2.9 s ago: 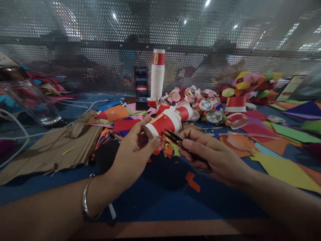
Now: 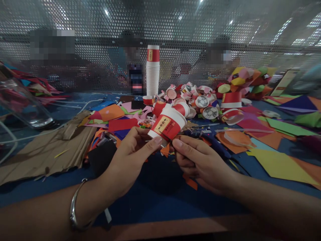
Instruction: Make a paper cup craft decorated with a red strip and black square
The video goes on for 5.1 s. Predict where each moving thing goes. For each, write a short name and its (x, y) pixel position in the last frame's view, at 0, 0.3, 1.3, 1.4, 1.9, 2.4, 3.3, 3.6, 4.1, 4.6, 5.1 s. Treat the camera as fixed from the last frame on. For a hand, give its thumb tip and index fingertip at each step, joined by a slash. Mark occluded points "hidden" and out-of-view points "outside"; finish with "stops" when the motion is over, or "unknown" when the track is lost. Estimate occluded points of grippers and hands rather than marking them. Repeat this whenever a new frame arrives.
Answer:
left hand: (163, 136)/(156, 134) (163, 135)/(156, 133) (162, 137)/(153, 130) (162, 137)/(152, 130) (164, 137)/(152, 127) (159, 134)/(149, 128) (162, 134)/(158, 132) (160, 134)/(157, 129) (165, 138)/(155, 130) (167, 144)/(157, 132) (163, 134)/(163, 128)
right hand: (171, 139)/(179, 152) (171, 138)/(178, 152) (171, 141)/(178, 154) (171, 141)/(178, 155) (170, 140)/(175, 153) (170, 141)/(177, 154) (172, 141)/(171, 152) (171, 142)/(176, 155) (172, 142)/(180, 158) (172, 143)/(178, 159) (171, 142)/(174, 155)

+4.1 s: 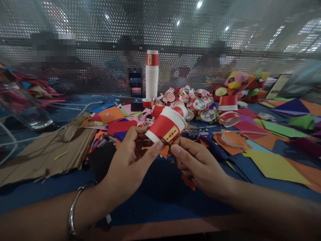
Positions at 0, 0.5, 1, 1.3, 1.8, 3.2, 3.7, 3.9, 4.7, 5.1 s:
left hand: (164, 140)/(154, 132) (166, 146)/(156, 134) (163, 136)/(162, 130) (168, 143)/(159, 125) (161, 134)/(161, 131) (159, 135)/(154, 126) (159, 137)/(153, 128) (157, 134)/(151, 124) (163, 139)/(154, 130) (164, 140)/(153, 129)
right hand: (171, 144)/(179, 159) (172, 145)/(177, 160) (170, 143)/(173, 156) (172, 147)/(171, 159) (171, 143)/(171, 155) (171, 145)/(174, 159) (171, 145)/(174, 159) (172, 145)/(178, 159) (172, 147)/(171, 159) (171, 146)/(172, 159)

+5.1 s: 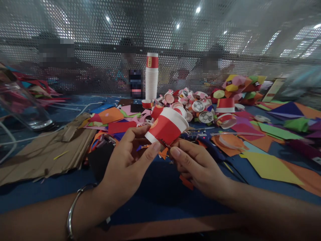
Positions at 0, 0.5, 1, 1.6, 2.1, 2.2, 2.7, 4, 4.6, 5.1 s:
left hand: (163, 140)/(152, 130) (163, 144)/(152, 130) (165, 147)/(152, 131) (164, 141)/(158, 130) (167, 145)/(158, 130) (167, 144)/(159, 130) (165, 144)/(153, 129) (165, 143)/(152, 130) (164, 144)/(149, 129) (164, 148)/(148, 130)

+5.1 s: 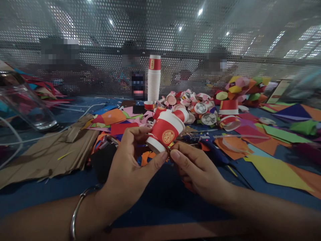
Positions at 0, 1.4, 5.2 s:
red and white paper cup: (166, 133) (165, 137) (226, 94)
small black thread snips: (169, 151) (193, 136) (234, 92)
left hand: (167, 150)/(151, 132) (167, 154)/(153, 135) (161, 149)/(158, 140)
right hand: (170, 149)/(174, 164) (182, 134)/(184, 132) (224, 98)/(225, 93)

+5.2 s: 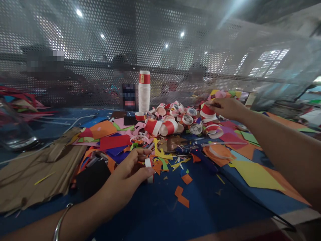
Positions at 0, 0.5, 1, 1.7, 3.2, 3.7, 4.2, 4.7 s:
red and white paper cup: (208, 110) (214, 111) (216, 113) (218, 117) (214, 126) stops
small black thread snips: (216, 104) (218, 100) (221, 103) (225, 108) hidden (209, 123) (208, 114) (173, 121)

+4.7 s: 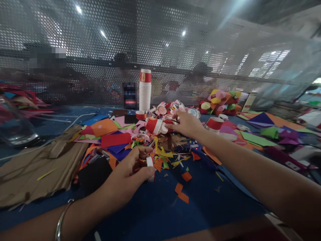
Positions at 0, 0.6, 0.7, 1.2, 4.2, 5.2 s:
white paper cup base: (150, 167) (151, 168) (151, 168) (151, 167) (156, 165) (154, 155)
small black thread snips: (173, 120) (216, 97) (226, 98) (229, 105) hidden (163, 150)
bottomless red and white paper cup: (170, 125) (203, 108) (214, 109) (217, 122) hidden hidden
bottomless red and white paper cup: (154, 126) (154, 126) (154, 126) (154, 126) hidden (216, 123)
left hand: (155, 165)/(153, 151) (155, 165)/(153, 152) (156, 165)/(154, 152) (156, 165)/(154, 152) (163, 168)/(158, 154) (151, 155)/(152, 145)
right hand: (165, 125)/(172, 120) (206, 101)/(210, 100) (216, 101)/(221, 101) (221, 110)/(225, 106) unknown

